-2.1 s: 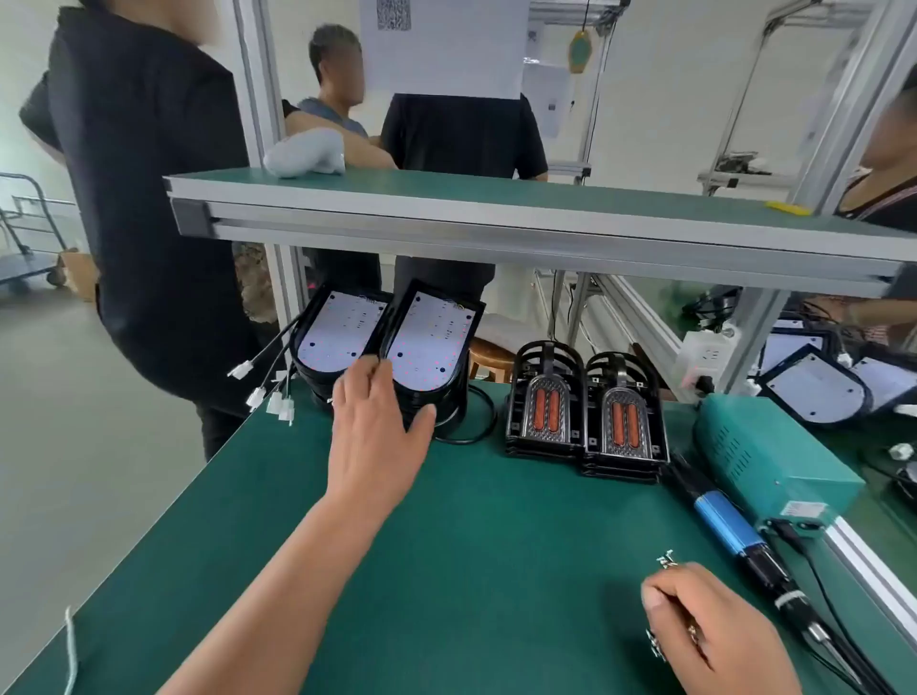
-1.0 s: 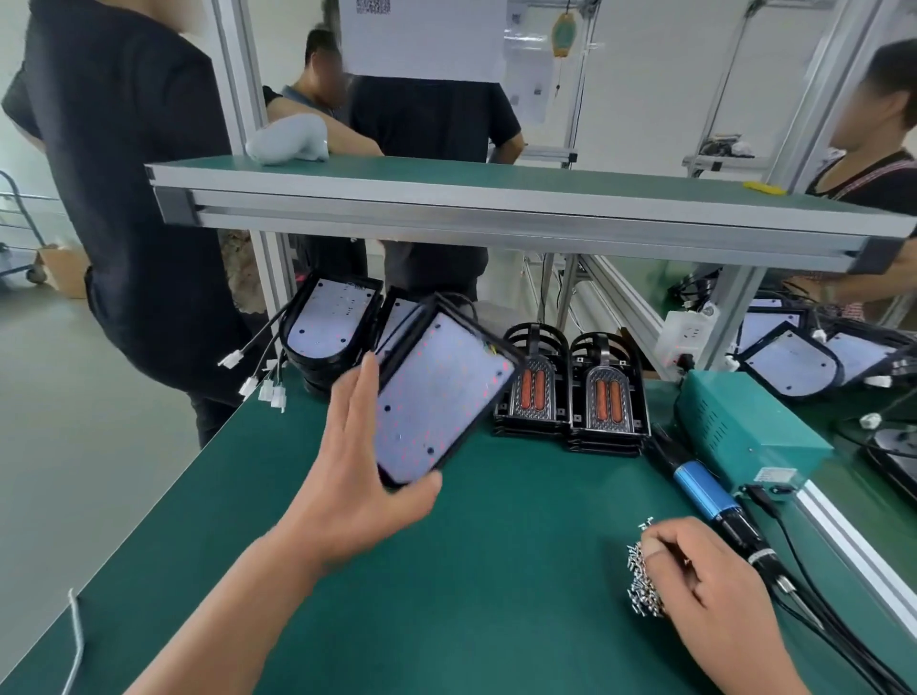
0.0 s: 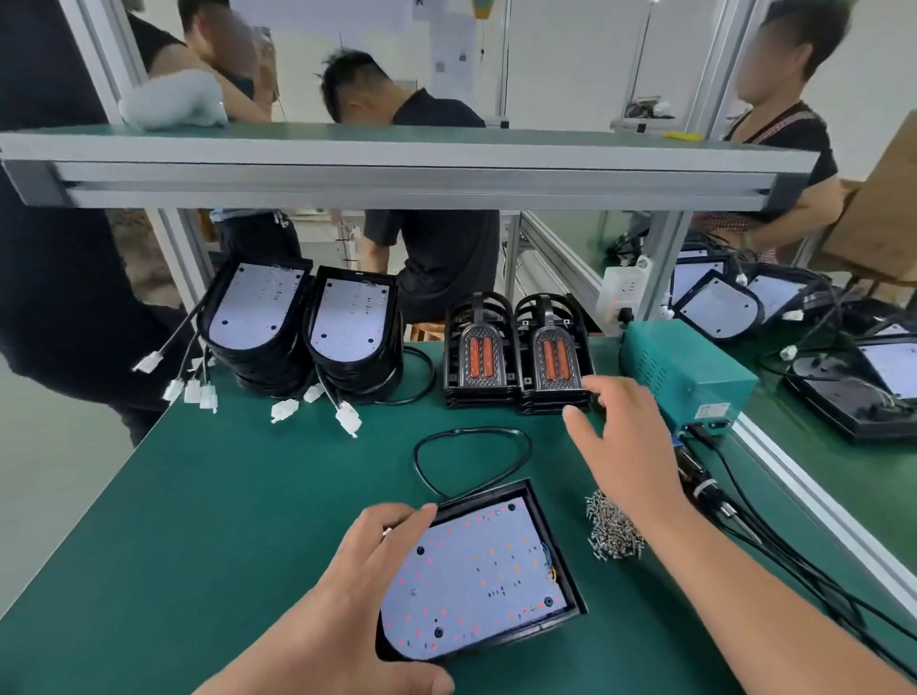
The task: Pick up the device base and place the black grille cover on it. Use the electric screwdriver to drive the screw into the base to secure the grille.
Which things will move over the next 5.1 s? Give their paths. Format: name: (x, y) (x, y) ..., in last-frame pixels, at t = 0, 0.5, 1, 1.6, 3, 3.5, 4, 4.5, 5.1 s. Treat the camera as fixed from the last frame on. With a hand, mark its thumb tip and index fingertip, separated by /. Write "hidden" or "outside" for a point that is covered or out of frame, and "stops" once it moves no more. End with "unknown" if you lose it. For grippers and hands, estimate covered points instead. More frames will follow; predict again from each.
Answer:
black grille cover with orange strips: (555, 348) (552, 348) (536, 395) (500, 573) (507, 563) stops
blue and black electric screwdriver: (673, 447) (673, 447) (673, 447) (673, 447) (656, 435) (706, 399) (727, 387) (749, 389) (771, 398)
handful of small silver screws: hidden hidden hidden hidden hidden hidden hidden (620, 474) (572, 393)
left hand: (455, 684)/(435, 501) (453, 692)/(420, 492) (445, 681)/(416, 491) (448, 671)/(440, 505) (468, 546)/(462, 482) (656, 533)/(632, 490) (604, 494)/(617, 495) (623, 466)/(630, 464) (574, 393)/(583, 388)
right hand: (571, 412)/(586, 387) (512, 369)/(578, 327) (538, 454)/(554, 380) (534, 626)/(483, 551) (650, 458)/(686, 461) (697, 425)/(720, 454) (720, 410)/(703, 438) (732, 396)/(710, 415) (738, 405)/(718, 404)

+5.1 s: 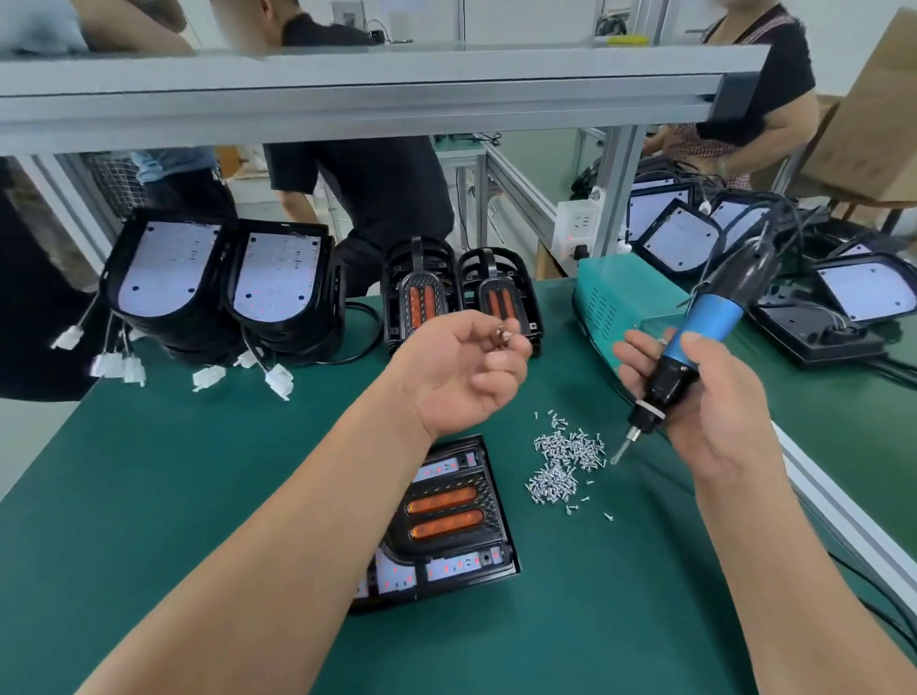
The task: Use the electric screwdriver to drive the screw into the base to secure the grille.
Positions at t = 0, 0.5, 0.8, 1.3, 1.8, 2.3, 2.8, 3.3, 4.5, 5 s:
blue and black electric screwdriver: (705, 328) (660, 286) (611, 318) (572, 319) (571, 321) (573, 323) (567, 325) (584, 335) (579, 328) (563, 332)
handful of small silver screws: (500, 338) (378, 398) (405, 404) (449, 415) (450, 422) (454, 423) (454, 424) (453, 417) hidden hidden
left hand: (504, 337)/(511, 332) (398, 386)/(405, 387) (433, 412)/(443, 414) (444, 430)/(461, 429) (446, 434)/(459, 433) (448, 435)/(459, 436) (447, 434)/(458, 436) (436, 417)/(455, 429) (458, 461)/(460, 465) (460, 459)/(460, 463)
right hand: (679, 338)/(659, 339) (623, 273)/(627, 275) (588, 288)/(589, 297) (538, 295)/(547, 299) (538, 294)/(544, 303) (543, 298)/(546, 309) (546, 308)/(542, 316) (557, 313)/(562, 316) (542, 315)/(541, 304) (526, 321)/(526, 307)

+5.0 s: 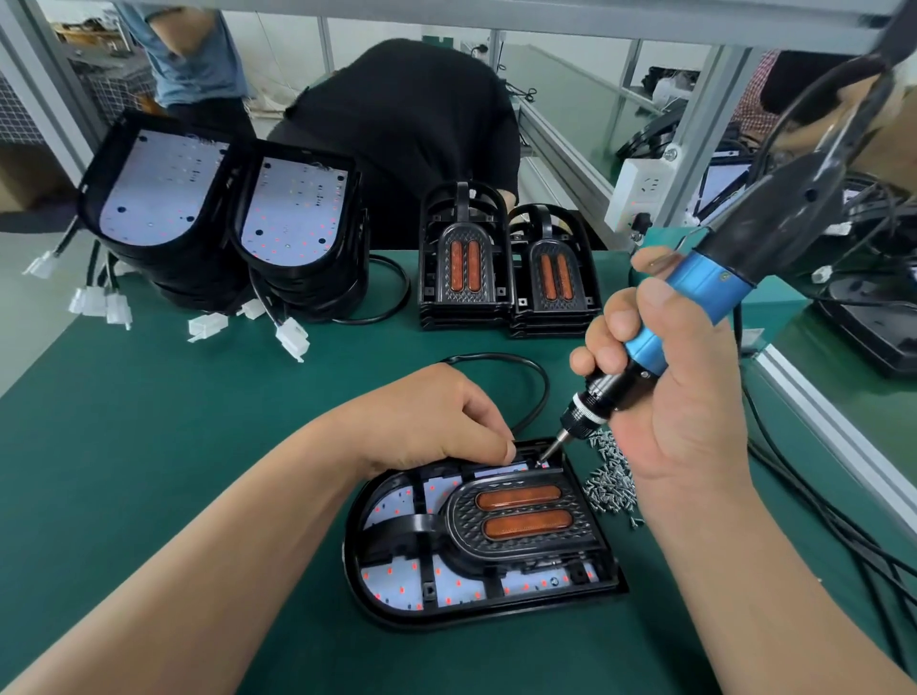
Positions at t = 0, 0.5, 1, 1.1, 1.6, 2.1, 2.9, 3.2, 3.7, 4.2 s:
blue and black electric screwdriver: (691, 308) (661, 306) (700, 294) (724, 293) (676, 303) (648, 300) (661, 304) (663, 304) (663, 299) (656, 301)
handful of small silver screws: hidden hidden hidden hidden (446, 413) (459, 404) (442, 410) (457, 405) (483, 398) (478, 405)
left hand: (510, 452)/(509, 456) (508, 454)/(504, 460) (507, 453)/(506, 463) (520, 454)/(510, 461) (468, 383)/(476, 400) (465, 401)/(493, 404) (466, 371)/(481, 404) (474, 383)/(485, 401) (474, 419)/(493, 408) (473, 420)/(496, 410)
right hand: (632, 289)/(632, 270) (595, 306)/(608, 278) (630, 286)/(633, 245) (671, 259)/(666, 239) (652, 261)/(635, 269) (617, 257)/(616, 271) (633, 263)/(626, 277) (640, 260)/(629, 273) (640, 260)/(629, 269) (632, 261)/(621, 271)

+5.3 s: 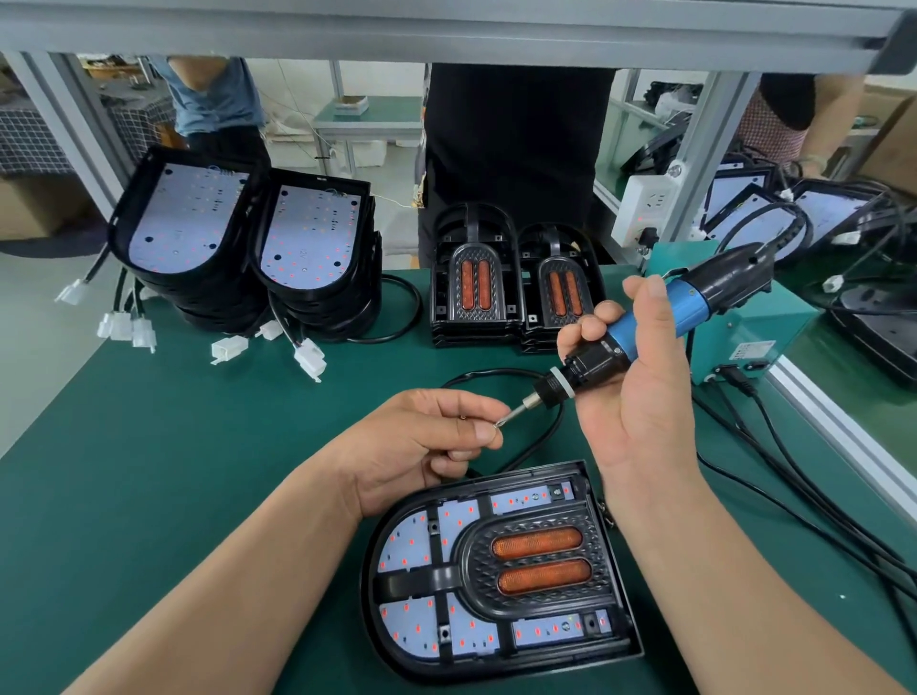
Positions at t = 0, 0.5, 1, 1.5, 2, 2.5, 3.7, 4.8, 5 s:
black device base with white LED board: (499, 570) (499, 570) (499, 570) (499, 570) (496, 569) (496, 568) (494, 563) (495, 551) (495, 551)
blue and black electric screwdriver: (659, 320) (657, 327) (666, 332) (677, 318) (588, 334) (567, 342) (557, 366) (644, 328) (642, 328)
handful of small silver screws: (496, 427) (496, 428) (475, 435) hidden hidden hidden hidden hidden hidden
left hand: (495, 446)/(507, 424) (491, 444)/(511, 429) (485, 423)/(508, 429) (436, 483)/(448, 487) (437, 484)/(451, 488) (439, 481)/(449, 488) (451, 479)/(454, 489) (448, 415)/(463, 430) (447, 427)/(466, 429)
right hand: (639, 279)/(621, 293) (635, 287)/(622, 301) (654, 291)/(630, 306) (651, 274)/(633, 287) (538, 310)/(540, 310) (513, 324)/(514, 314) (484, 370)/(479, 297) (611, 293)/(604, 288) (611, 291)/(603, 289)

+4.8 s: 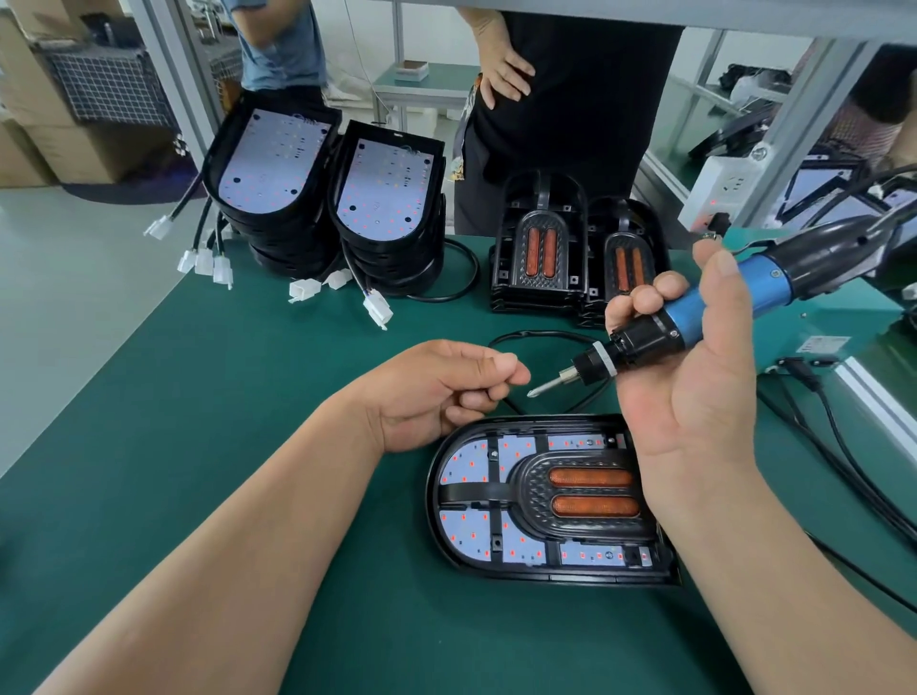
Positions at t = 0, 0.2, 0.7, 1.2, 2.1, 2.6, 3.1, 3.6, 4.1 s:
left hand: (512, 370)/(524, 386) (509, 382)/(526, 387) (511, 380)/(524, 389) (510, 397)/(525, 392) (515, 400)/(532, 391) (515, 400)/(529, 395) (514, 399)/(531, 396) (513, 397)/(527, 389) (512, 380)/(532, 394)

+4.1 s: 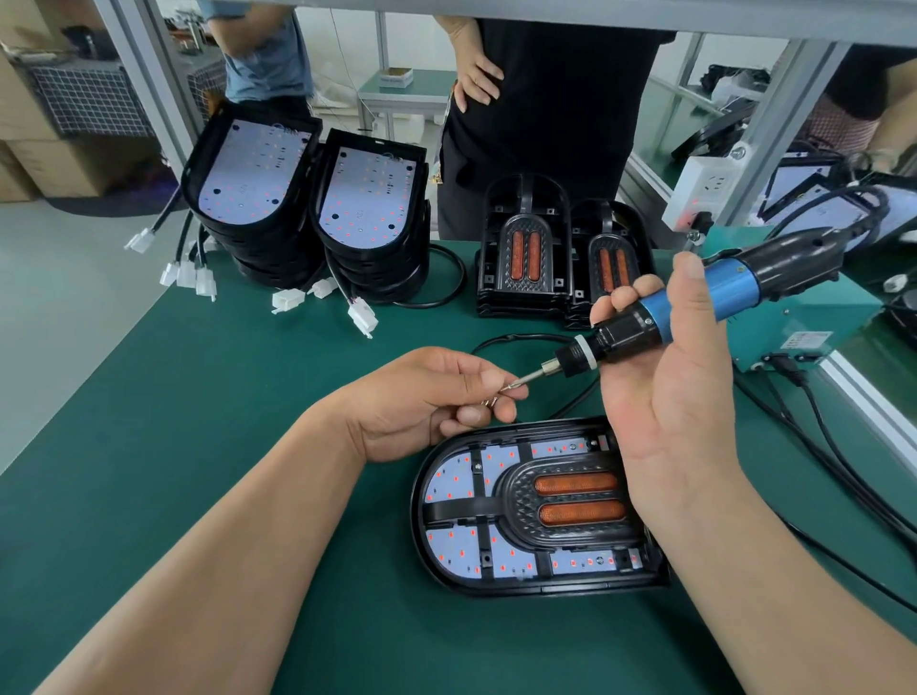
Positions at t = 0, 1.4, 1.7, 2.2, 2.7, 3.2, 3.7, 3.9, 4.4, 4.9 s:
black device base with white LED board: (537, 506) (516, 478) (515, 480) (513, 483) (516, 489) (524, 488) stops
blue and black electric screwdriver: (698, 299) (620, 335) (612, 339) (593, 363) (591, 360) (671, 317) (746, 299) (751, 305) (732, 310) (737, 307)
handful of small silver screws: (491, 401) hidden hidden hidden hidden (446, 393) hidden hidden hidden (530, 389)
left hand: (499, 385)/(519, 398) (481, 412)/(487, 410) (482, 411)/(486, 409) (484, 415)/(483, 421) (486, 418)/(487, 423) (477, 381)/(499, 400) (487, 367)/(497, 380) (496, 372)/(520, 378) (513, 360)/(521, 377) (521, 396)/(536, 391)
right hand: (675, 263)/(664, 270) (555, 339)/(556, 298) (547, 350)/(544, 302) (515, 393)/(521, 340) (526, 381)/(494, 308) (601, 318)/(599, 262) (699, 275)/(697, 261) (709, 273)/(707, 268) (692, 276)/(693, 274) (697, 269)/(700, 269)

